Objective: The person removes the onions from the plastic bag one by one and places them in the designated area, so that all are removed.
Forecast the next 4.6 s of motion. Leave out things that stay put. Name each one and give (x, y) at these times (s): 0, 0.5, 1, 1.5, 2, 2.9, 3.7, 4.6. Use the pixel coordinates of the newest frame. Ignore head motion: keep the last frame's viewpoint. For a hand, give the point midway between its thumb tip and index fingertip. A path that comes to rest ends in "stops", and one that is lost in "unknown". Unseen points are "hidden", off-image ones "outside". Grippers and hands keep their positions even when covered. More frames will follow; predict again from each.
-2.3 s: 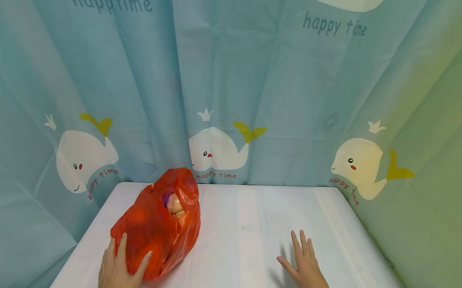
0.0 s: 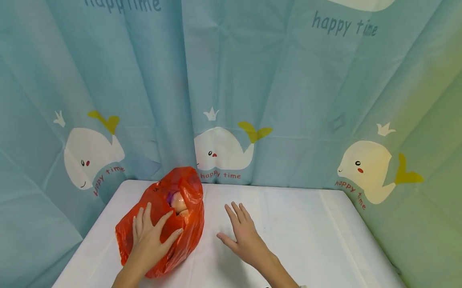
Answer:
left hand: (175, 223) (166, 229) (153, 232) (139, 231) (132, 229) (131, 232) (130, 235) (126, 237)
right hand: (221, 220) (200, 217) (177, 214) (165, 213) (165, 217) (166, 245) (174, 247) (174, 214)

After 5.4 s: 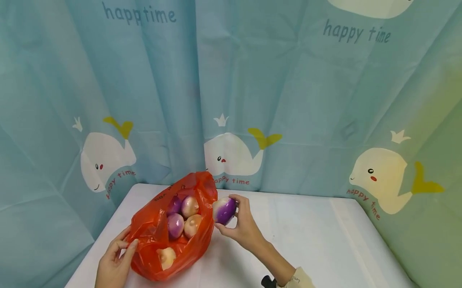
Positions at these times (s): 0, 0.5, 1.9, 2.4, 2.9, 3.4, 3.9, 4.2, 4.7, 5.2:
purple and white onion: (224, 210) (242, 220) (247, 222) stops
right hand: (222, 211) (241, 221) (251, 225) (250, 222) (209, 207) (175, 221) (180, 231) (181, 231) (174, 240) (189, 234)

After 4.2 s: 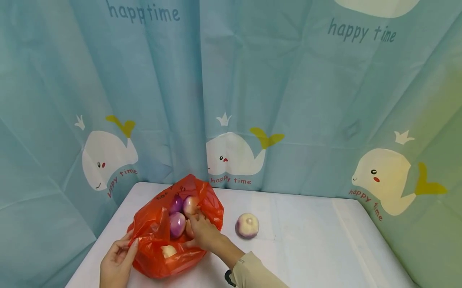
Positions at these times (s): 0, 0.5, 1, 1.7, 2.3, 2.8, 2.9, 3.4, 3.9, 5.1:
purple and white onion: (190, 227) (191, 227) (193, 227) (192, 230) (190, 220) (219, 211) (225, 210) (248, 212) (269, 218) (272, 224)
right hand: (183, 230) (175, 240) (191, 233) (190, 232) (189, 222) (217, 215) (224, 214) (250, 214) (270, 220) (275, 226)

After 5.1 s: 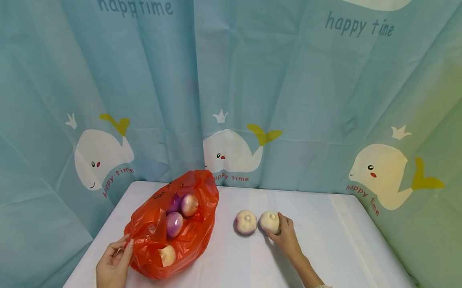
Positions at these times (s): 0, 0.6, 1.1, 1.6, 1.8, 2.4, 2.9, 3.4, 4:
right hand: (273, 224) (275, 225) (274, 220) (258, 212) (247, 211) (217, 213) (211, 215) (185, 218) (170, 229)

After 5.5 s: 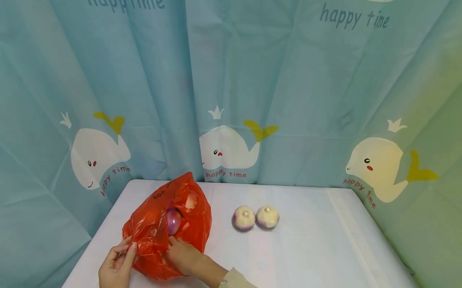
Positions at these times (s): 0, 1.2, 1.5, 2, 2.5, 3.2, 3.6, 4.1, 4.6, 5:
purple and white onion: hidden (176, 243) (176, 243) (186, 236) (197, 235) (216, 236) (225, 237) (241, 238) (254, 239) (265, 238)
right hand: (163, 259) (174, 244) (174, 243) (185, 236) (198, 234) (217, 236) (227, 237) (242, 238) (255, 238) (268, 238)

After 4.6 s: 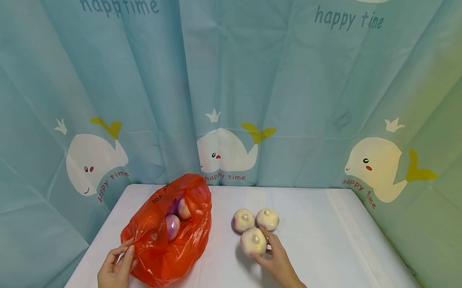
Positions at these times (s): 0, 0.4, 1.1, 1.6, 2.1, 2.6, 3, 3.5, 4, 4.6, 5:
purple and white onion: (253, 242) (265, 241) (284, 235) (294, 228) (292, 220) stops
right hand: (255, 241) (267, 240) (287, 234) (298, 227) (297, 219) (295, 221) (296, 222) (296, 221) (289, 214) (259, 212) (244, 210)

